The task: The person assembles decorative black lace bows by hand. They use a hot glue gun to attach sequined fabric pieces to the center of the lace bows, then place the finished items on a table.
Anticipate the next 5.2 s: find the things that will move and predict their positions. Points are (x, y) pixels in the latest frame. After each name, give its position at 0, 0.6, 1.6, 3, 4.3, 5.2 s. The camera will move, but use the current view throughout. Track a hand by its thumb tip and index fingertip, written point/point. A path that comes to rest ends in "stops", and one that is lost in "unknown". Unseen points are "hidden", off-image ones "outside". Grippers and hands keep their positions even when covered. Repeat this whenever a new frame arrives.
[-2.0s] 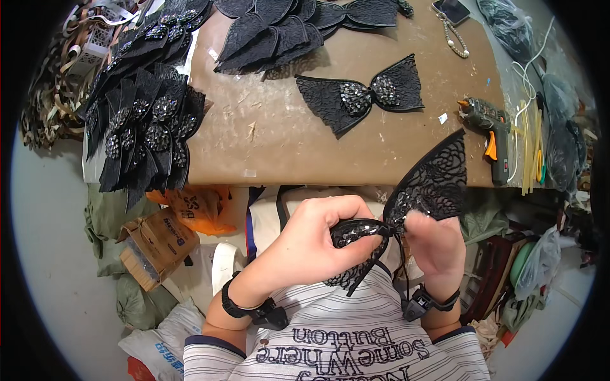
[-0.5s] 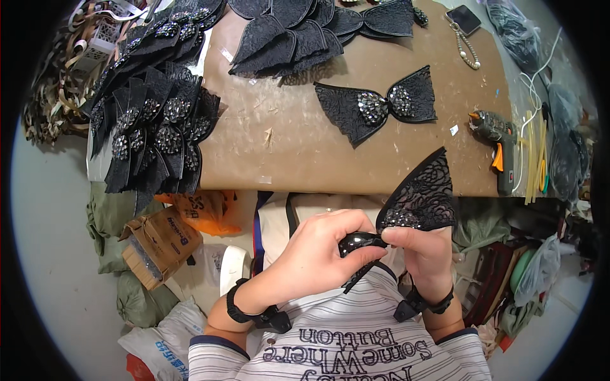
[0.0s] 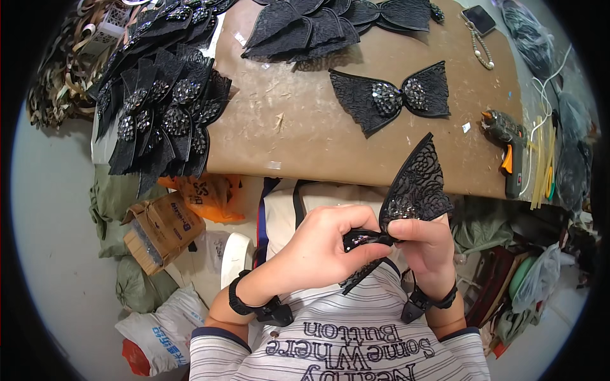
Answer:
black lace bow with sequined center: (388, 236) (371, 230) (130, 125) hidden hidden hidden
black lace bow with sequined center: (401, 96) (401, 96) (401, 96) (412, 187) (366, 204) (379, 187)
left hand: (383, 253)/(373, 242) (371, 246)/(362, 237) (129, 121)/(131, 117) (406, 210)/(389, 182) (369, 214)/(359, 208) (377, 201)/(358, 194)
right hand: (394, 228)/(402, 202) (381, 219)/(384, 198) (285, 119)/(287, 113) (418, 186)/(428, 162) (408, 177)/(392, 165) (383, 173)/(397, 144)

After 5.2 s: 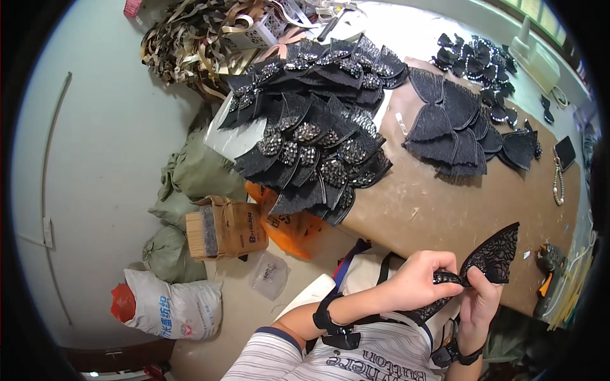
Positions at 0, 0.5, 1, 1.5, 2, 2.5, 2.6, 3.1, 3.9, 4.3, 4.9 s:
black lace bow with sequined center: (464, 281) (463, 242) (285, 140) hidden hidden hidden hidden hidden hidden hidden hidden
smartphone with pearl strap: (564, 152) (564, 152) (564, 152) (563, 149) (589, 205) hidden (573, 295) stops
gray and orange hot glue gun: (554, 266) (554, 266) (554, 266) (554, 266) (554, 266) (554, 266) (554, 266) (554, 266) (557, 267) (573, 290) (559, 302)
black lace bow base: hidden hidden hidden hidden hidden hidden hidden hidden (460, 133) (448, 129) (494, 238)
left hand: (459, 290)/(449, 282) (439, 250)/(428, 241) (275, 145)/(269, 141) (246, 139)/(231, 129) (453, 197)/(456, 177) (426, 155)/(428, 138) (420, 144)/(421, 126) (407, 125)/(407, 109) (448, 153)/(434, 133) (440, 149)/(427, 117) (482, 233)/(480, 225)
right hand: (469, 272)/(484, 255) (489, 273)/(511, 228) (575, 186)/(581, 178) (555, 150)/(571, 150) unknown

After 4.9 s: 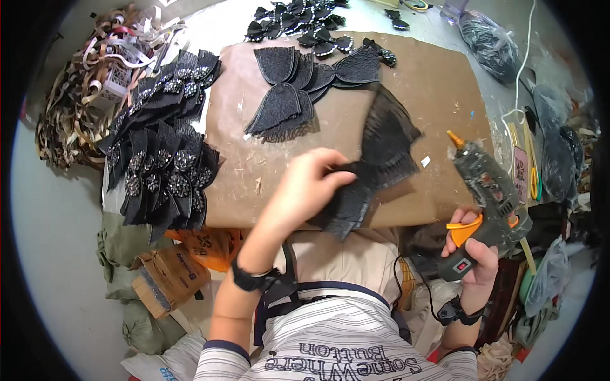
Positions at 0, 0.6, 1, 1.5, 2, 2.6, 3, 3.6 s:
gray and orange hot glue gun: (491, 195) (420, 196) (398, 181) (414, 173) (426, 221) (434, 216) (458, 180) (472, 154)
black lace bow base: (363, 169) (348, 154) stops
left hand: (343, 171)/(339, 164) (326, 182)/(325, 166) (329, 190)/(330, 175) (328, 193)/(331, 178) (332, 199)/(333, 185) (330, 201)/(332, 185) (330, 202)/(331, 181) (312, 171)/(314, 155)
right hand: (470, 248)/(466, 217) (414, 241)/(413, 216) (397, 223)/(401, 211) (414, 216)/(421, 201) (426, 264)/(423, 234) (428, 254)/(433, 241) (456, 220)/(454, 204) (402, 64)/(405, 56)

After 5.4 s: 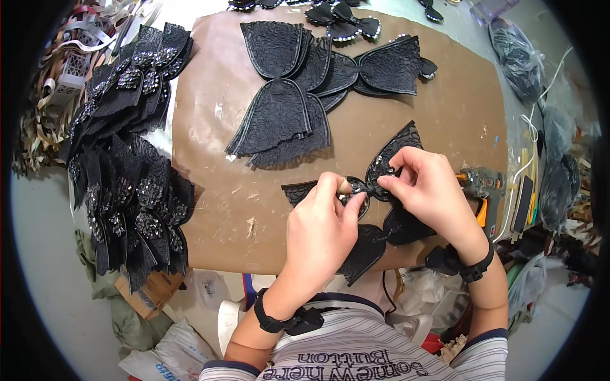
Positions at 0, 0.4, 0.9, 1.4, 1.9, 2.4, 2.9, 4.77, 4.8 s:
black lace bow base: (367, 189) (368, 188) (362, 189) (351, 180) (380, 249) (376, 266) (389, 290) (322, 178) (322, 178)
small black sequined bow piece: (368, 189) (366, 184) (361, 183) (346, 174) (371, 232) (371, 246) (387, 274) (322, 177) (322, 177)
small black sequined bow piece: (425, 69) (425, 69) (425, 69) (425, 69) (425, 69) (425, 69) (425, 69) (408, 278) (404, 284)
small dark rhinestone: hidden hidden (415, 167) (430, 195) (428, 204) hidden hidden (450, 160) (450, 160)
left hand: (357, 199)/(341, 193) (352, 188)/(346, 170) (351, 185)/(347, 166) (347, 195)/(343, 169) (379, 277)/(387, 224) (374, 301)/(384, 247) (380, 313)/(366, 263) (393, 285)/(398, 243) (390, 298)/(398, 264)
right hand: (385, 181)/(397, 175) (383, 173)/(401, 166) (422, 158)/(412, 164) (445, 210)/(440, 193) (461, 242)/(461, 231) (456, 180)/(452, 137) (402, 309)/(411, 273) (483, 267)/(462, 266) (462, 286)/(451, 279)

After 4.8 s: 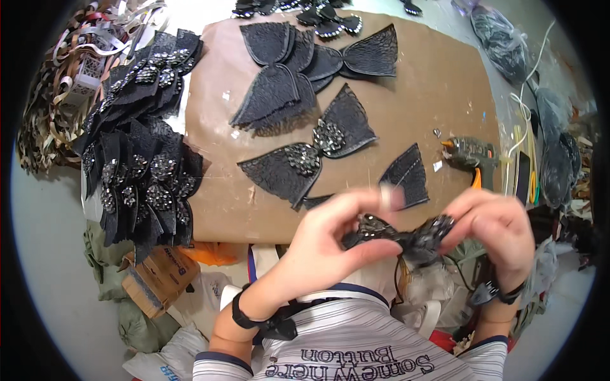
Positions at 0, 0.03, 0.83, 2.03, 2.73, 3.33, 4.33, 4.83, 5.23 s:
black lace bow base: (378, 200) (378, 200) (378, 200) (396, 253) (394, 265) (388, 265) (384, 276) (357, 270) (257, 244)
small black sequined bow piece: (404, 238) (401, 245) (381, 204) (397, 251) (394, 262) (388, 264) (384, 274) (358, 268) (257, 244)
left hand: (387, 239)/(387, 194) (386, 256)/(390, 218) (367, 214)/(351, 203) (390, 262)/(373, 250) (391, 285)/(384, 282) (364, 258)/(371, 278) (376, 294)/(371, 291) (348, 289)/(341, 281) (255, 258)/(250, 250)
right hand: (475, 214)/(455, 217) (459, 240)/(446, 233) (401, 204)/(405, 179) (406, 255)/(398, 226) (405, 260)/(405, 242) (400, 249)/(396, 246) (390, 272)/(399, 247) (355, 272)/(367, 259) (248, 241)/(248, 214)

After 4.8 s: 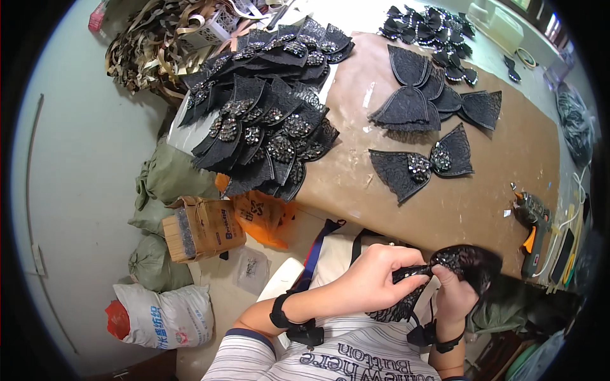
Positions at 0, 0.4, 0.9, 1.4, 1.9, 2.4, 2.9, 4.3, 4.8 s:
black lace bow base: (430, 164) (430, 164) (430, 164) (430, 164) (430, 164) (430, 164) (430, 164) (456, 220) (459, 236)
black lace bow base: (430, 269) (362, 217) (322, 171) (368, 174) (349, 166) stops
small black sequined bow piece: (430, 164) (430, 164) (430, 164) (430, 164) (430, 164) (430, 164) (437, 162) (458, 218) (461, 233)
small black sequined bow piece: (430, 269) (362, 217) (322, 171) (366, 175) (348, 167) stops
small dark rhinestone: (513, 186) (513, 186) (513, 186) (513, 186) (480, 169) (461, 165) (469, 165) (508, 235) (502, 229)
left hand: (421, 281)/(416, 272) (353, 229)/(351, 222) (320, 181)/(312, 164) (364, 183)/(361, 173) (346, 182)/(307, 132) (387, 182)/(395, 158) (437, 174)/(440, 146) (474, 234)/(458, 157) (476, 248)/(469, 190)
right hand: (429, 268)/(443, 259) (362, 208)/(370, 186) (448, 183)/(451, 167) (515, 191)/(520, 186) (482, 181)/(481, 175) (466, 171)/(464, 169) (470, 174)/(466, 169) (493, 247)/(504, 234) (498, 245)/(512, 230)

